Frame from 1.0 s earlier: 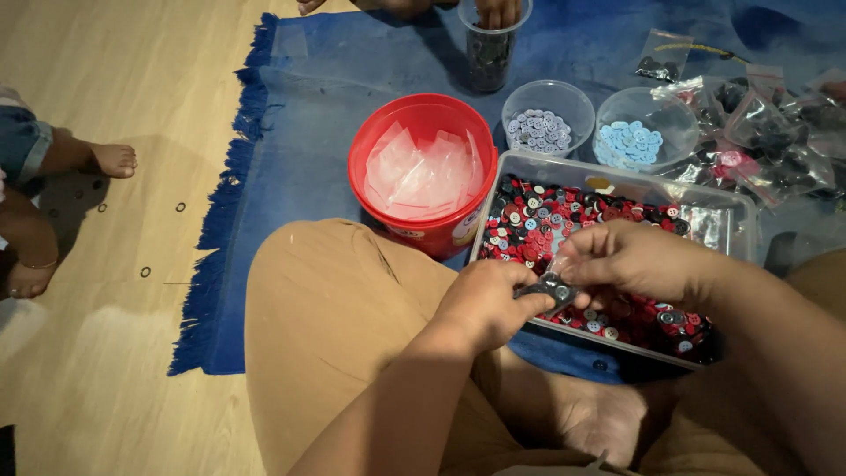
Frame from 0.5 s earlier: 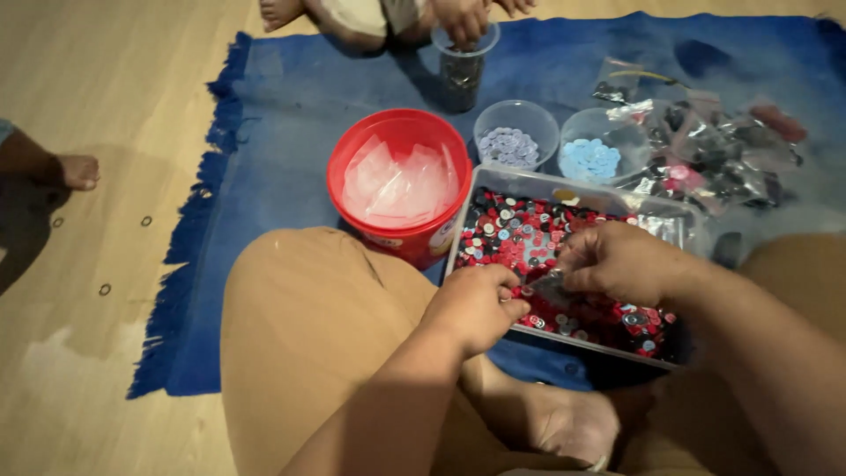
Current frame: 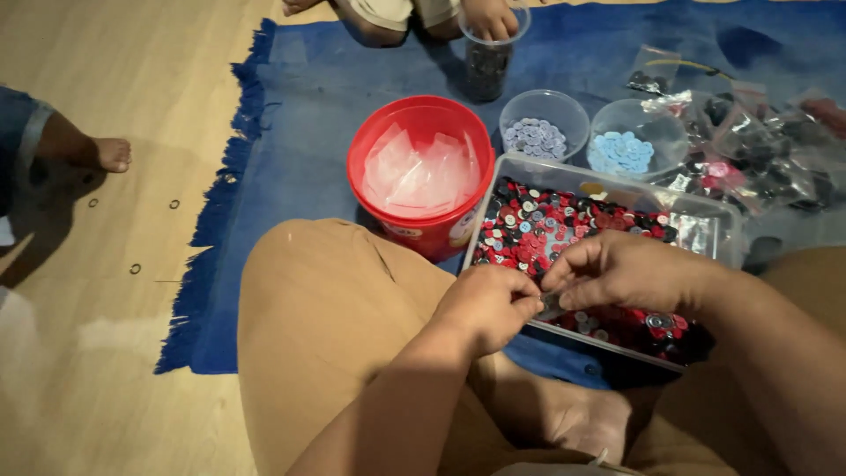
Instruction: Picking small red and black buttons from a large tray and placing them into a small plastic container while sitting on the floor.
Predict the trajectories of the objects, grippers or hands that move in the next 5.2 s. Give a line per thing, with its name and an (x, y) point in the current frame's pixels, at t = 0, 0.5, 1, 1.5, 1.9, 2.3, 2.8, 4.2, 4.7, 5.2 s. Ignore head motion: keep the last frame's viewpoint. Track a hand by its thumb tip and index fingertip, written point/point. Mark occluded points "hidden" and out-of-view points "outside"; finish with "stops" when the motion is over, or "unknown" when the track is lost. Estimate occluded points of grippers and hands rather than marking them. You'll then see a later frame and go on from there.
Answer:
small zip bag of black buttons: (549, 300) (547, 289) (553, 281) (550, 293) (554, 300) (560, 287) (695, 151) hidden hidden hidden
empty clear zip bag: hidden hidden hidden hidden hidden hidden hidden hidden (427, 160) (445, 84)
left hand: (531, 306)/(532, 301) (551, 318)/(534, 299) (538, 301)/(529, 301) (534, 318)/(528, 307) (541, 319)/(532, 307) (540, 314)/(532, 295) (530, 305)/(529, 291) (445, 215)/(437, 213) (416, 166)/(419, 155) (429, 93)/(400, 63)
right hand: (568, 307)/(550, 301) (563, 317)/(560, 316) (568, 284)/(566, 282) (552, 293)/(549, 290) (552, 296)/(550, 290) (570, 273)/(573, 273) (736, 158)/(712, 177) (576, 267)/(568, 265) (581, 264)/(573, 268) (593, 268)/(571, 277)

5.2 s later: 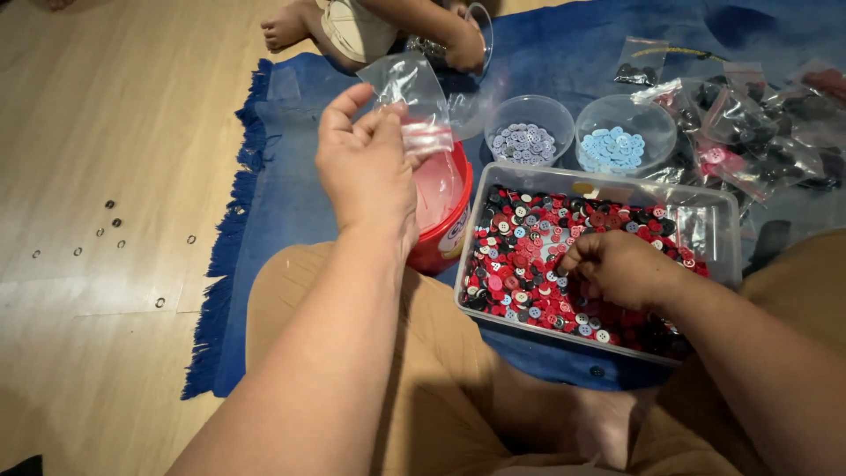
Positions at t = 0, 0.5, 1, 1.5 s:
empty clear zip bag: (411, 103) (558, 243) (559, 308) (562, 282)
empty clear zip bag: (476, 106) (539, 139) stops
left hand: (395, 114)/(367, 88) (541, 228)/(559, 207) (540, 300)/(537, 266) (538, 279)/(528, 264)
right hand: (590, 271)/(568, 280) (601, 225)/(586, 241) (564, 256)/(579, 277) (556, 253)/(568, 266)

